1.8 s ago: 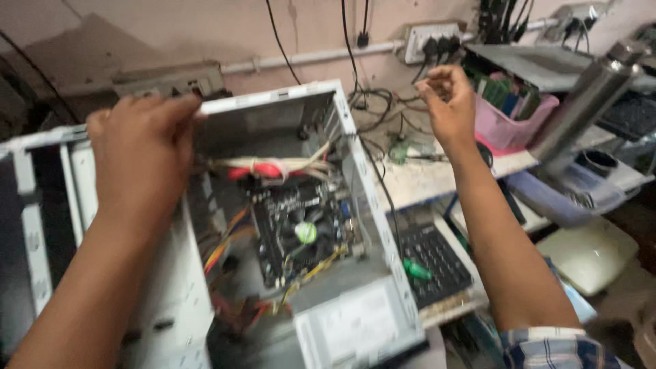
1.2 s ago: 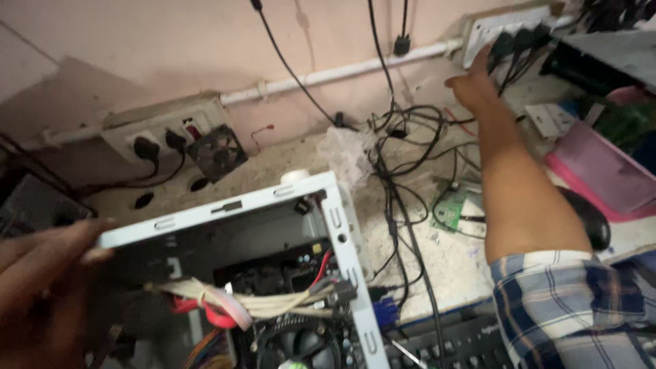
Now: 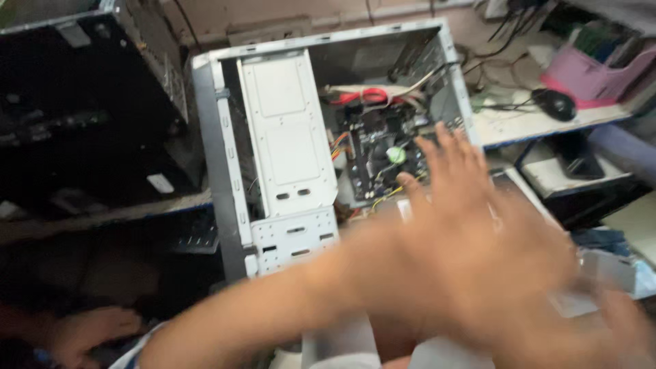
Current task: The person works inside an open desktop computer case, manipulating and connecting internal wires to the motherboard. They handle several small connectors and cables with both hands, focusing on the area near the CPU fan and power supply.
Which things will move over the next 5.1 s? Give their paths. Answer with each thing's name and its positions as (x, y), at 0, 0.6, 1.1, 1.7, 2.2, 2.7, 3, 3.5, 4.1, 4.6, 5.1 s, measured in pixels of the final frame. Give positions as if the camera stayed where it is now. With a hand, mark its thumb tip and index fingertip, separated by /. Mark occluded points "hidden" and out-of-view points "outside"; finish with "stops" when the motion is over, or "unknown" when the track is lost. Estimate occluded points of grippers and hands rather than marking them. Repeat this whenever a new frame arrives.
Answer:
open desktop computer case: (343, 154) (332, 161) (341, 159) (343, 150) (344, 159) stops
left hand: (450, 210)/(488, 197) (444, 357)/(466, 343) (453, 336)/(462, 325) (266, 216)/(224, 175) (226, 242)/(239, 201) (222, 233)/(241, 199) (223, 233)/(241, 196) (222, 230)/(244, 201) stops
right hand: (406, 173)/(425, 133) (437, 157)/(442, 147) (453, 165)/(458, 160) (433, 176)/(460, 140) (440, 179)/(472, 132) (434, 178)/(468, 132) (431, 180)/(466, 134) (429, 180)/(462, 138) (431, 181)/(462, 140) stops

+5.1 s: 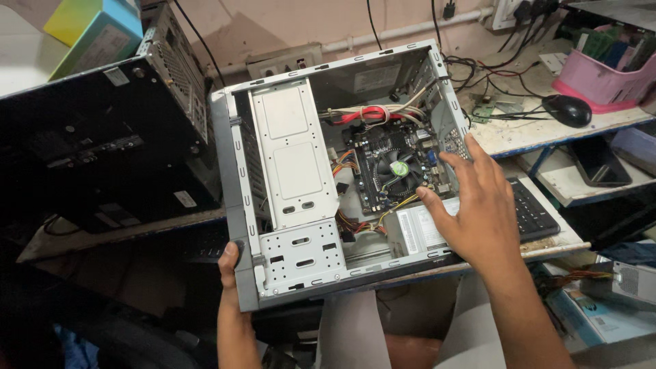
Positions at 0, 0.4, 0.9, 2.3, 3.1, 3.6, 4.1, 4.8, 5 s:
bundle of red and white cables with small connectors: (370, 113) (370, 113) (370, 113) (359, 121) (361, 110) (363, 104) (364, 95) (373, 110) (371, 111)
left hand: (231, 243)/(257, 219) (231, 245)/(253, 212) (235, 248)/(235, 204) (350, 124)/(351, 104) unknown
right hand: (420, 192)/(445, 154) (419, 195)/(441, 156) (420, 196)/(439, 160) (373, 134)/(375, 113) unknown

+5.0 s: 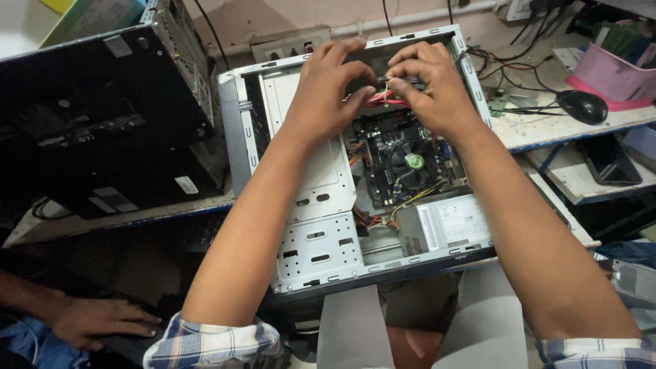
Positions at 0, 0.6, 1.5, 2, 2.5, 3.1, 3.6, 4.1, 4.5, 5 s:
bundle of red and white cables with small connectors: (384, 95) (379, 97) (385, 102) (385, 103) (382, 104) (394, 103) (391, 103) (385, 109) stops
left hand: (370, 94)/(368, 80) (368, 91)/(368, 75) (367, 85)/(371, 69) (369, 95)/(370, 73) (371, 87)/(367, 75) (379, 102)/(385, 88) (382, 95)/(371, 82) (375, 86)/(366, 70) stops
right hand: (392, 86)/(392, 78) (389, 92)/(390, 80) (394, 88)/(402, 88) (397, 87)/(401, 84) (390, 85)/(401, 80) (408, 87)/(405, 89) (397, 84)/(398, 84) (388, 81)/(389, 73) (387, 84)/(389, 75) (386, 99)/(384, 93)

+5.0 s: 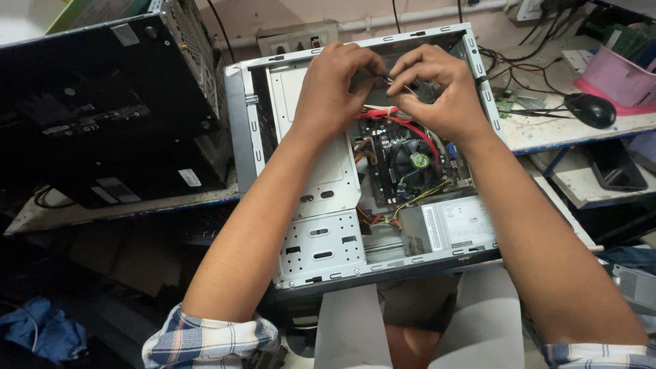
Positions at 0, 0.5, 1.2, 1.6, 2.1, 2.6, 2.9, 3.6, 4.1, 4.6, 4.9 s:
left hand: (372, 83)/(376, 72) (381, 84)/(383, 72) (384, 81)/(381, 70) (383, 86)/(384, 72) (389, 88)/(392, 76) (390, 93)/(380, 77) (388, 91)/(378, 71) (382, 88)/(378, 68) (384, 83)/(371, 67) (386, 82)/(373, 58) (384, 84)/(375, 59)
right hand: (396, 97)/(394, 91) (396, 88)/(405, 81) (407, 67)/(400, 67) (409, 66)/(402, 69) (409, 65)/(411, 61) (407, 71)/(411, 63) (406, 70)/(410, 62) (399, 96)/(412, 86) (398, 89)/(407, 75) (397, 91)/(414, 81) (399, 91)/(400, 76)

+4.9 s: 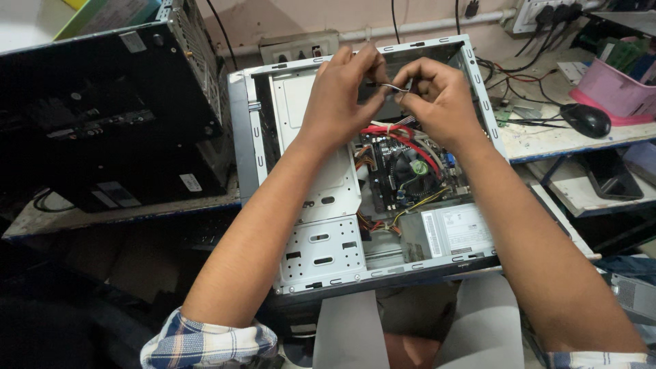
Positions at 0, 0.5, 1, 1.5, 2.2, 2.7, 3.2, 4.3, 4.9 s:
bundle of red and white cables with small connectors: (392, 123) (392, 122) (392, 126) (391, 128) (384, 130) (374, 128) (376, 128) (407, 123) (393, 99)
left hand: (385, 93)/(376, 68) (381, 91)/(372, 71) (382, 91)/(373, 73) (382, 89)/(371, 71) (375, 89)/(368, 69) (359, 83)/(350, 63) (371, 103)/(364, 93) (373, 151)/(374, 141) (376, 111)/(377, 106)
right hand: (399, 99)/(400, 85) (408, 95)/(405, 88) (443, 52)/(425, 104) (399, 93)/(408, 83) (389, 91)/(390, 91) (383, 115)/(383, 103) (389, 116)/(395, 107) (396, 65)/(394, 66) (405, 131)/(393, 126)

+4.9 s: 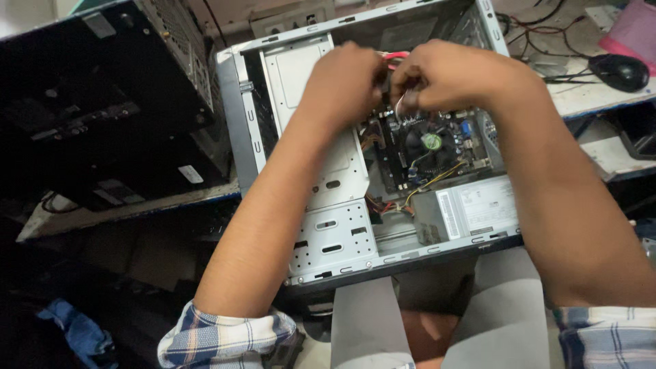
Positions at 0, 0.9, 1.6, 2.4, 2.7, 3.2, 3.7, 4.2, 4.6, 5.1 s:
bundle of red and white cables with small connectors: (395, 67) (375, 82) (376, 78) (374, 79) (374, 79) (373, 81) (372, 85) (367, 91) stops
left hand: (376, 82)/(377, 76) (341, 40)/(335, 29) (347, 44)/(339, 35) (346, 42)/(338, 36) (349, 42)/(340, 34) (351, 42)/(341, 35) (349, 41)/(339, 36) (351, 40)/(340, 35) (351, 35)/(341, 26) outside
right hand: (410, 102)/(396, 98) (392, 91)/(385, 79) (394, 88)/(396, 82) (399, 79)/(390, 71) (391, 92)/(384, 81) (391, 91)/(385, 68) (386, 94)/(386, 68) (381, 100)/(374, 71) (382, 102)/(371, 75) (396, 104)/(386, 87)

